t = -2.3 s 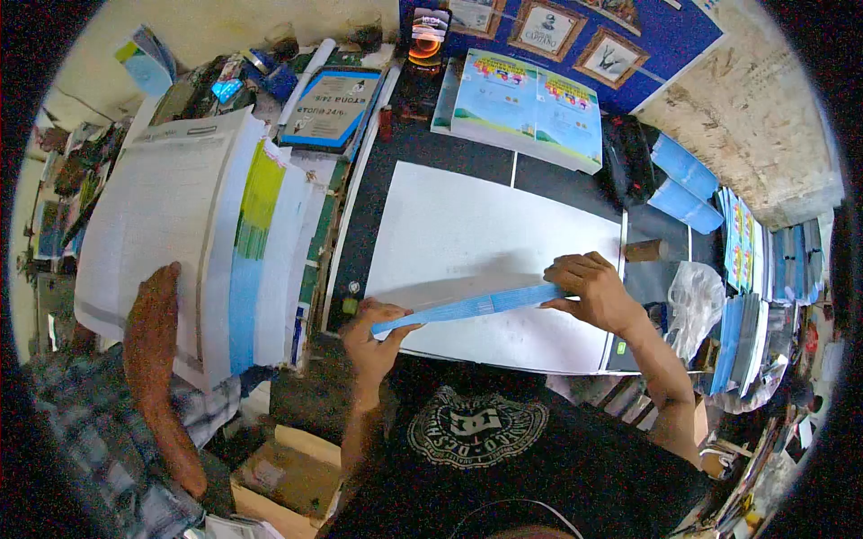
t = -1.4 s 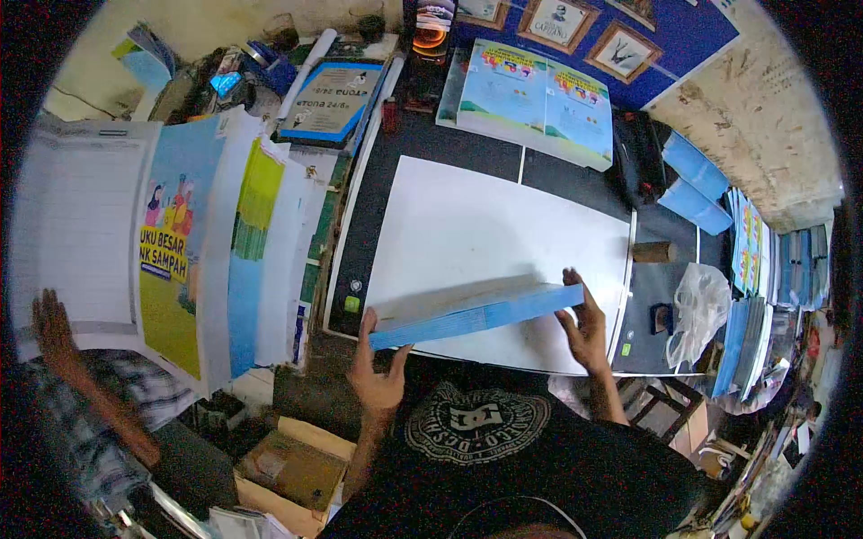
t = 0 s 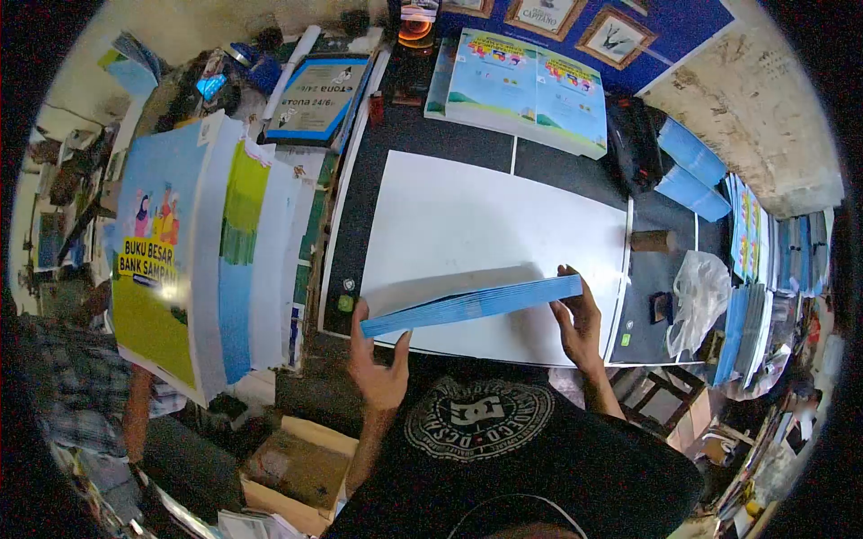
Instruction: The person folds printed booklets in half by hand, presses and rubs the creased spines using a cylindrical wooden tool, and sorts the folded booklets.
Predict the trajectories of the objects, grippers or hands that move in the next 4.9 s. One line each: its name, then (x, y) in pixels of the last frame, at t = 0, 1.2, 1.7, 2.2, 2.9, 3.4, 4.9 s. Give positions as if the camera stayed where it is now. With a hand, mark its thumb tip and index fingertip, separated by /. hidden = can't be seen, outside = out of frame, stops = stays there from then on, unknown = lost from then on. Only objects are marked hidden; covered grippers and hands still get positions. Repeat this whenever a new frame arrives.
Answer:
bundle of folded blue booklets: (472, 305) (501, 313) (498, 314) (806, 193) (702, 176) (697, 164) hidden
left hand: (402, 335)/(359, 305) (472, 319)/(466, 297) (416, 331)/(404, 314) (456, 328)/(451, 308) (460, 321)/(456, 308) (467, 322)/(463, 307) (250, 306)/(220, 294)
right hand: (554, 305)/(570, 269) (545, 333)/(550, 286) (529, 318)/(504, 298) (797, 205)/(787, 185) (724, 192)/(714, 196) (712, 175)/(712, 205) (568, 184)/(558, 179)

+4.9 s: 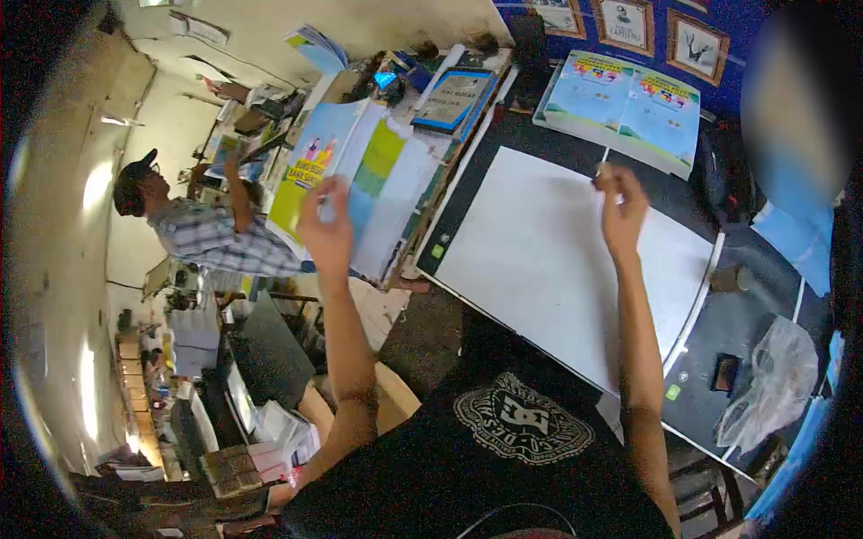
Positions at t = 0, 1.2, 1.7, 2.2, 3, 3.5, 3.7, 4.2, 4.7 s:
bunch of printed booklet sheets with white backs: (626, 105) (626, 105) (626, 105) (626, 105) (631, 108) (640, 79) (606, 83) (545, 196) (552, 218)
left hand: (344, 191)/(332, 181) (623, 143)/(627, 125) (620, 136)/(625, 126) (620, 130)/(624, 125) (620, 131)/(624, 124) (608, 71)/(609, 67) (512, 58)/(509, 64) (485, 217)/(480, 207) (475, 241)/(471, 232)
right hand: (604, 174)/(601, 172) (588, 199)/(586, 198) (587, 196)/(585, 195) (588, 195)/(586, 195) (587, 196)/(584, 194) (593, 186)/(597, 179) (617, 166)/(662, 154) (571, 237)/(576, 226) (553, 256)/(571, 237)

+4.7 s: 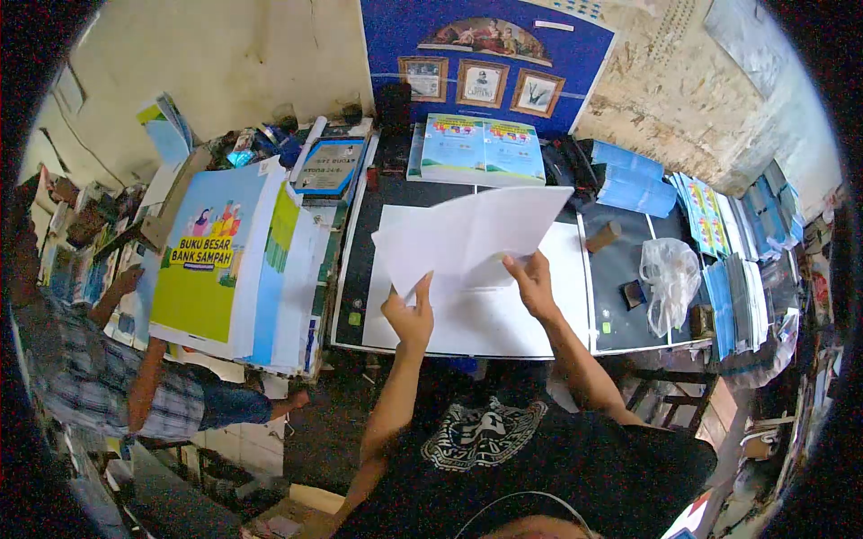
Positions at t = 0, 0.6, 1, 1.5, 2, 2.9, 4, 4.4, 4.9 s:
bunch of printed booklet sheets with white backs: (469, 243) (468, 245) (474, 226) (441, 242) (489, 256) (516, 228) (466, 245) (503, 256) (495, 254)
left hand: (428, 275)/(416, 270) (427, 280)/(416, 274) (451, 283)/(427, 268) (480, 292)/(434, 274) (480, 271)/(467, 254) (507, 253)/(491, 243) (475, 300)/(465, 280) (504, 313)/(484, 290) (486, 284)/(472, 277)
right hand: (503, 258)/(504, 244) (502, 264)/(505, 251) (501, 275)/(502, 252) (525, 310)/(493, 260) (509, 326)/(503, 289) (514, 263)/(518, 241) (495, 309)/(491, 263) (508, 323)/(498, 285) (499, 285)/(489, 275)

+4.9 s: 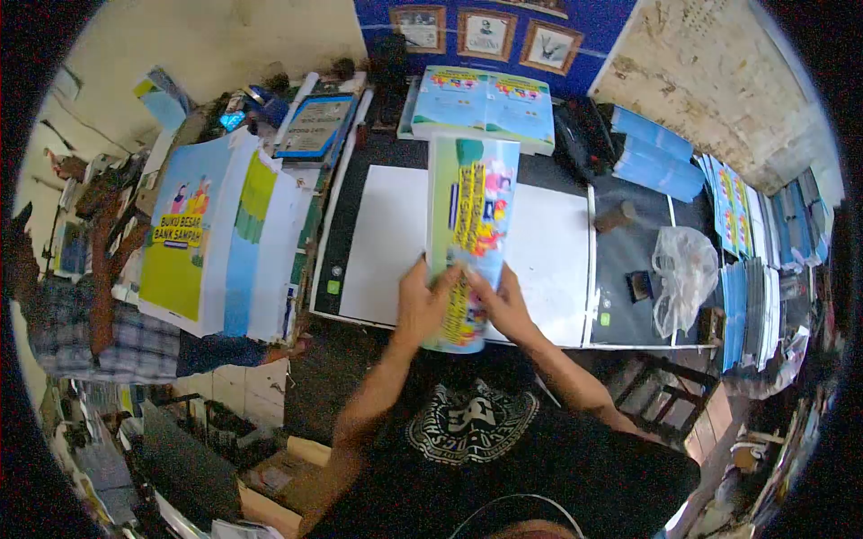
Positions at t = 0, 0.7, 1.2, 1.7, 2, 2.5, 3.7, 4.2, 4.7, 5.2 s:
bunch of printed booklet sheets with white backs: (469, 236) (467, 251) (470, 247) (465, 193) (483, 179) (452, 208) (446, 217) (485, 244) (476, 241) (479, 255)
left hand: (459, 268)/(447, 257) (461, 249)/(445, 238) (450, 221)/(430, 240) (419, 226)/(403, 214) (464, 265)/(432, 226) (498, 269)/(435, 229) (393, 251)/(390, 242) (408, 255)/(400, 248) (392, 255)/(382, 251) (411, 266)/(397, 262)
right hand: (471, 273)/(467, 256) (467, 232)/(469, 204) (481, 258)/(500, 236) (520, 241)/(514, 234) (512, 259)/(507, 219) (504, 292)/(484, 232) (531, 252)/(527, 233) (564, 235)/(550, 213) (537, 250)/(535, 243) (532, 258)/(535, 252)

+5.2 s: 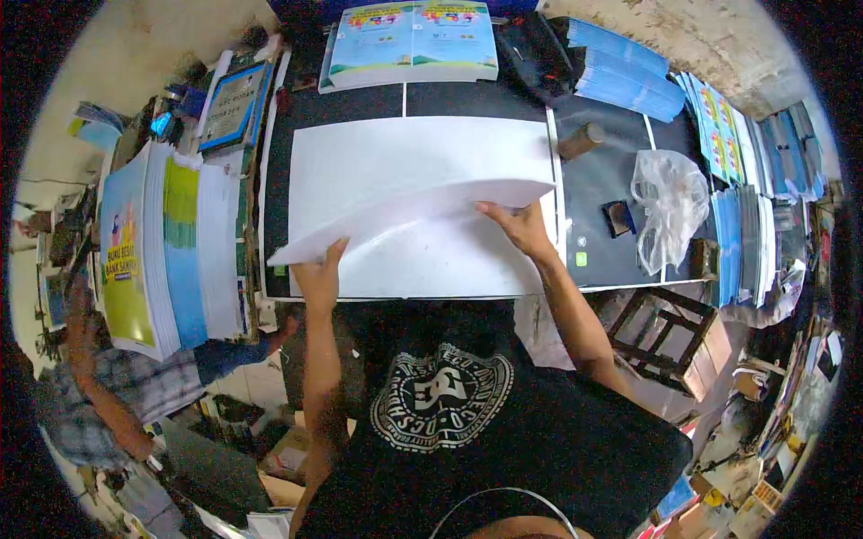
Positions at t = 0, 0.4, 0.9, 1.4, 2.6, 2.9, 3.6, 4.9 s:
bunch of printed booklet sheets with white backs: (415, 209) (412, 212) (426, 206) (442, 258) (433, 253) (441, 252) (440, 247) (406, 233)
left hand: (343, 236)/(329, 233) (342, 240)/(327, 233) (355, 250)/(340, 246) (373, 279)/(359, 272) (352, 284)/(353, 265) (352, 280)/(356, 265) (354, 280)/(355, 264) (375, 257)/(356, 259)
right hand: (479, 203)/(484, 195) (478, 208)/(480, 198) (491, 227)/(499, 221) (541, 275)/(533, 253) (524, 253)/(511, 237) (525, 252)/(514, 233) (518, 252)/(512, 212) (383, 254)/(403, 186)

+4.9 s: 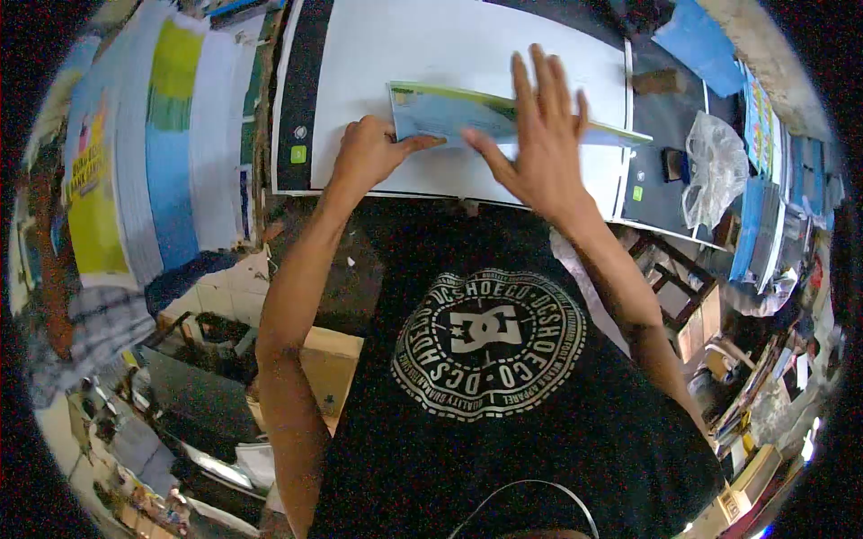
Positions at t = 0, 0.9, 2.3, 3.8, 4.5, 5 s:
bunch of printed booklet sheets with white backs: (492, 119) (453, 119) (474, 114) (509, 106) (531, 101) (512, 109)
left hand: (438, 144)/(404, 146) (504, 74)/(450, 32) (448, 90)/(432, 58) (487, 86)/(476, 51) (485, 80)/(481, 52) (515, 85)/(506, 50)
right hand: (468, 137)/(519, 60) (448, 98)/(453, 50) (457, 92)/(447, 57) (507, 80)/(519, 36) (575, 139)/(557, 33) (559, 91)/(536, 32)

